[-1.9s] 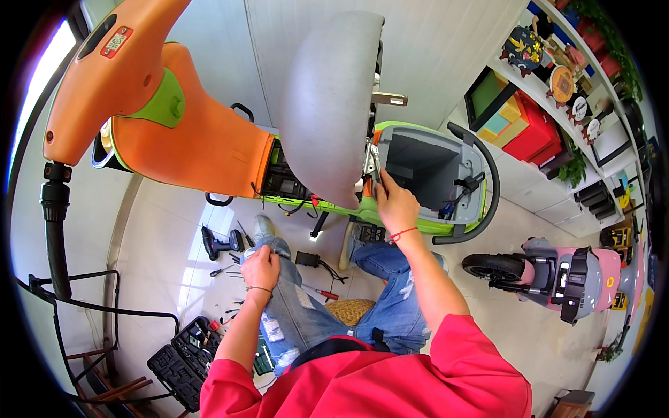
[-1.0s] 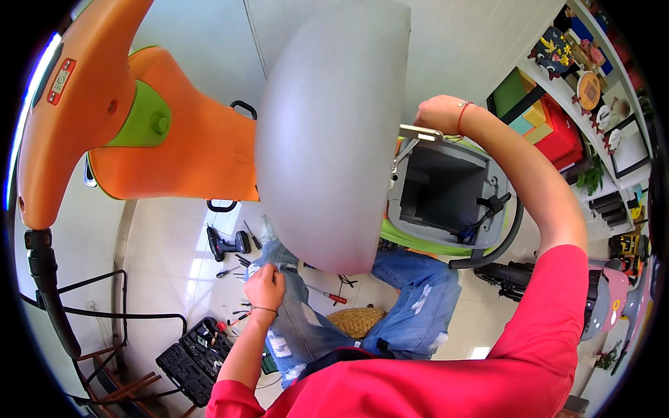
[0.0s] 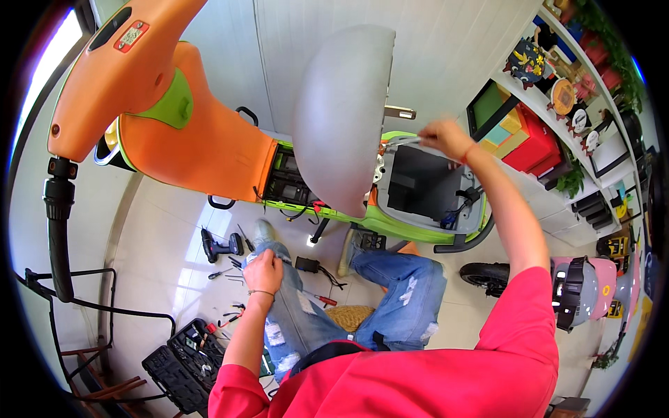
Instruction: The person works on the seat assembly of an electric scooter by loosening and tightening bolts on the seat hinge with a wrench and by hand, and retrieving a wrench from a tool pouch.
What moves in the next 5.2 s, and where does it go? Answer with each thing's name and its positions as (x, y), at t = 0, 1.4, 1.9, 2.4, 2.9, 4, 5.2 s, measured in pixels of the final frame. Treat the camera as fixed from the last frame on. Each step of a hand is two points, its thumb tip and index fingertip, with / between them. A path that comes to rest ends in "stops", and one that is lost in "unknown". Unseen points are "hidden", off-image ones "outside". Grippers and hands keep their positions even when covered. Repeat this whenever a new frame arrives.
silver metal wrench: (406, 141) (386, 174) (395, 173) (407, 152) hidden (390, 176) (390, 171)
right hand: (423, 146)/(423, 142) (397, 189)/(395, 200) (408, 183)/(410, 188) (414, 138)/(421, 143) (388, 118)/(390, 115) (403, 188)/(398, 184) (398, 180)/(400, 184)

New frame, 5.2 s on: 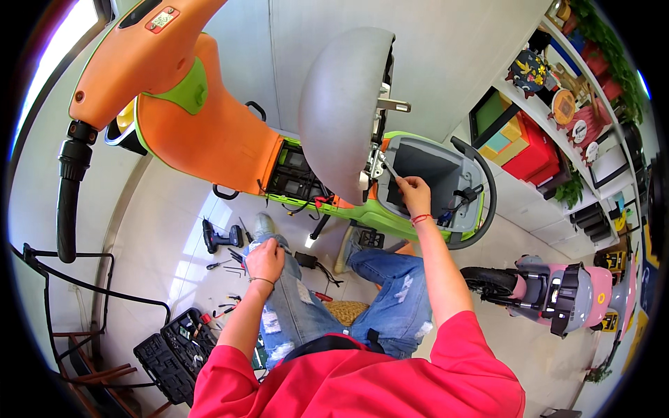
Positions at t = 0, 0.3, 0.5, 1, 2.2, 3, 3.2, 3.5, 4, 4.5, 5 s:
silver metal wrench: (391, 169) (392, 169) (393, 173) (393, 169) (397, 151) (398, 174) (395, 173) (391, 174) (388, 177) (393, 175) (396, 175)
right hand: (398, 178)/(400, 182) (397, 181)/(402, 180) (399, 191)/(402, 183) (408, 180)/(415, 140) (411, 151)/(415, 142) (411, 186)/(410, 187) (404, 186)/(404, 187) (396, 185)/(397, 182) (389, 183)/(386, 185) (399, 181)/(394, 190) (402, 181)/(402, 190)

